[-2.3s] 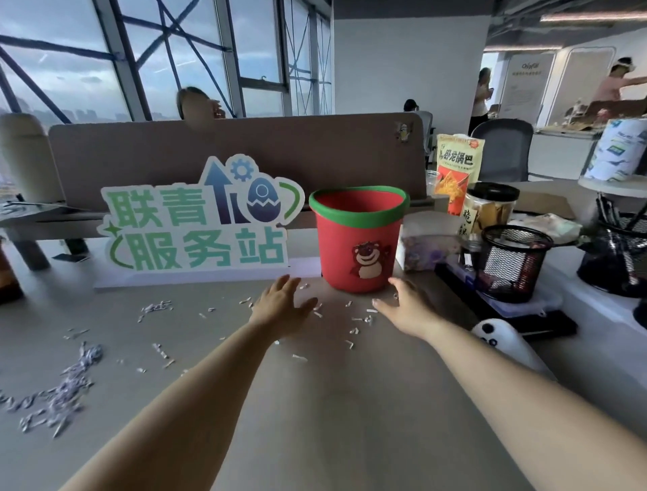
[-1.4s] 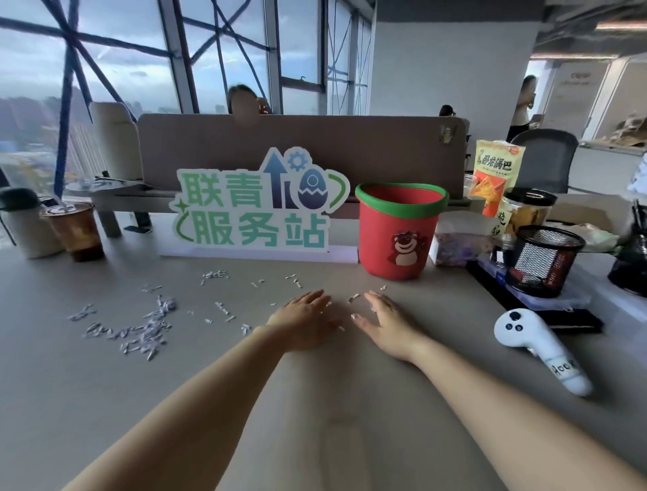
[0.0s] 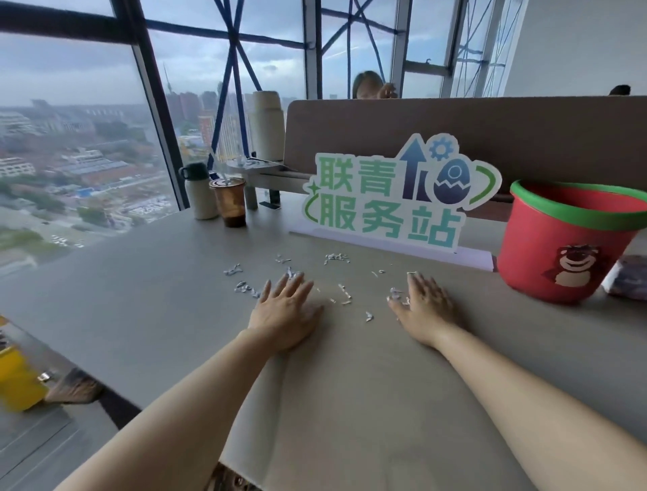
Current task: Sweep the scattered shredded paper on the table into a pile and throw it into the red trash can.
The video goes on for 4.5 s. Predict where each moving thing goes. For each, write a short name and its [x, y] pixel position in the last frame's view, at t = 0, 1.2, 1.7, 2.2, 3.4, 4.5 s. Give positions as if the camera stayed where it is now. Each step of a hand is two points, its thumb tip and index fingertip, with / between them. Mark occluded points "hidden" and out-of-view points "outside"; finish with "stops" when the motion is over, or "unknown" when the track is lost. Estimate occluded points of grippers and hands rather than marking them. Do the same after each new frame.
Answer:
white shredded paper: [293, 286] [299, 280] [307, 286] [327, 281] [318, 319] [335, 309]
left hand: [322, 305]/[312, 276] [285, 286]/[242, 259] [301, 266]/[285, 242] [319, 278]/[323, 260] [299, 252]/[283, 239] [325, 327]/[313, 296]
right hand: [389, 297]/[411, 272] [338, 281]/[362, 255] [319, 265]/[332, 243] [332, 275]/[321, 264] [336, 285]/[342, 266] [342, 326]/[352, 291]

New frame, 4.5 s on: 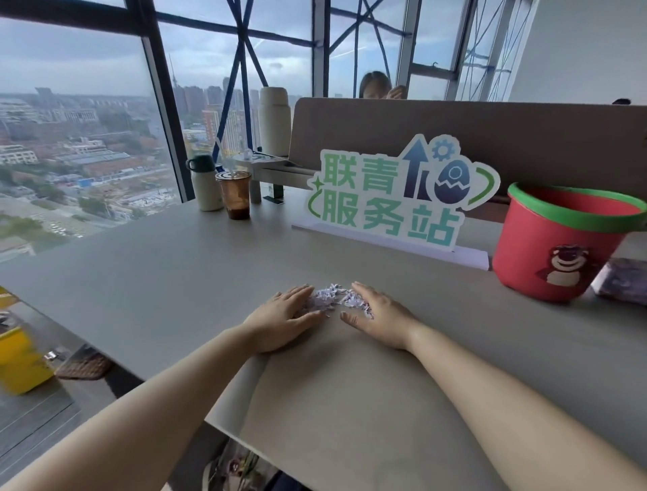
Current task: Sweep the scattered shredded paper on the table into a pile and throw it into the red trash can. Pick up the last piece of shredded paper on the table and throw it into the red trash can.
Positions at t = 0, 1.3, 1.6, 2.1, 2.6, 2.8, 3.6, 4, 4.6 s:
white shredded paper: [335, 299] [337, 292] [352, 295] [405, 239] [539, 184] [571, 175] [596, 183] [504, 232] [368, 306]
left hand: [325, 313]/[314, 285] [336, 292]/[335, 293] [340, 292]/[338, 295] [400, 240]/[392, 243] [518, 185]/[512, 190] [562, 174]/[552, 182] [581, 183]/[584, 182] [549, 177]/[558, 173] [353, 307]/[349, 280]
right hand: [341, 314]/[351, 281] [339, 292]/[344, 294] [369, 288]/[373, 292] [429, 247]/[435, 251] [556, 178]/[562, 185] [583, 171]/[587, 178] [602, 173]/[586, 183] [601, 171]/[585, 176] [435, 326]/[435, 305]

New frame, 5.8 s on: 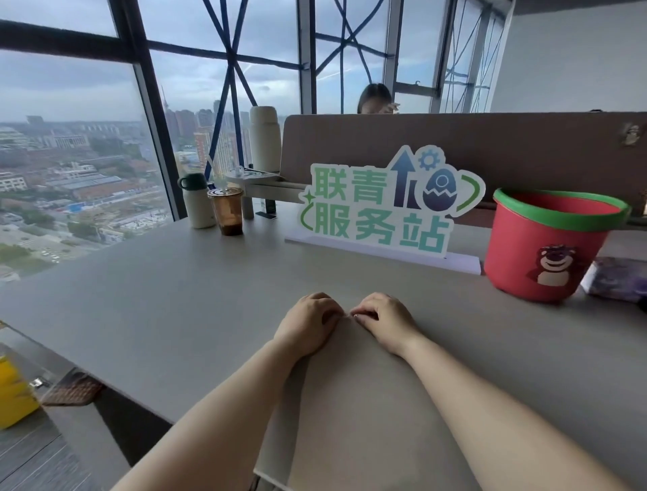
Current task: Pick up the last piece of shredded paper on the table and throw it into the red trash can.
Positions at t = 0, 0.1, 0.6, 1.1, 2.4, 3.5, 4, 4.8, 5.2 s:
white shredded paper: [348, 316] [344, 316] [336, 317] [345, 319] [570, 176] [321, 329] [308, 328] [326, 321] [327, 326]
left hand: [337, 315]/[343, 316] [334, 319]/[340, 314] [334, 322]/[327, 309] [344, 316]/[346, 316] [553, 178]/[554, 182] [364, 276]/[367, 269] [301, 337]/[296, 327] [324, 325]/[324, 317] [313, 330]/[310, 312]
right hand: [355, 317]/[350, 316] [359, 319]/[356, 314] [361, 320]/[363, 310] [359, 313]/[358, 313] [569, 179]/[567, 181] [444, 285]/[437, 281] [379, 327]/[380, 318] [357, 318]/[350, 313] [378, 321]/[373, 315]

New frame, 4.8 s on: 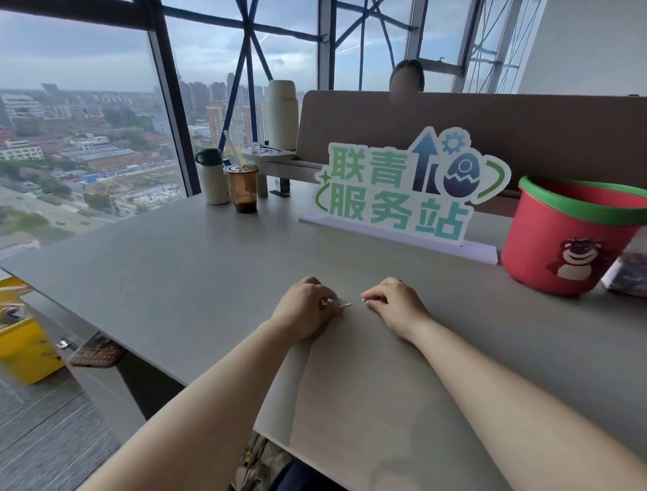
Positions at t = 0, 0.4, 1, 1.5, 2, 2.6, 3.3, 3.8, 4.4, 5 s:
white shredded paper: [340, 303] [340, 307] [353, 306] [366, 310] [366, 312] [363, 311] [349, 312] stops
left hand: [337, 306]/[337, 298] [326, 310]/[324, 293] [344, 306]/[348, 302] [347, 303]/[351, 304] [330, 310]/[333, 311] [329, 306]/[332, 307] [333, 308]/[335, 307] [344, 307]/[349, 307] [324, 301]/[330, 304] [323, 304]/[329, 306]
right hand: [369, 301]/[363, 296] [391, 305]/[386, 299] [370, 303]/[366, 300] [374, 298]/[373, 301] [386, 307]/[385, 305] [378, 300]/[376, 301] [360, 310]/[360, 307] [360, 307]/[361, 308] [359, 302]/[359, 303] [364, 310]/[365, 310]

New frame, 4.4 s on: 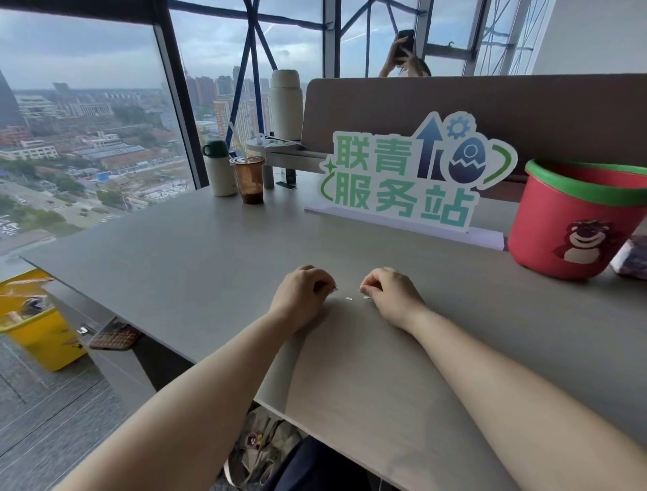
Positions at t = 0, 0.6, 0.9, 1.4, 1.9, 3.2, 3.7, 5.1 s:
white shredded paper: [355, 297] [358, 299] [360, 300] [349, 298] hidden hidden [388, 265] hidden
left hand: [329, 287]/[335, 290] [328, 290]/[334, 291] [326, 287]/[331, 289] [330, 291]/[335, 291] [342, 298]/[339, 296] [337, 294]/[340, 293] [342, 258]/[341, 258] [595, 155]/[614, 157]
right hand: [364, 287]/[364, 289] [369, 295]/[370, 295] [367, 288]/[369, 291] [356, 290]/[351, 293] [357, 297]/[358, 297] [368, 290]/[367, 291] [388, 263]/[389, 264] outside/[624, 159]

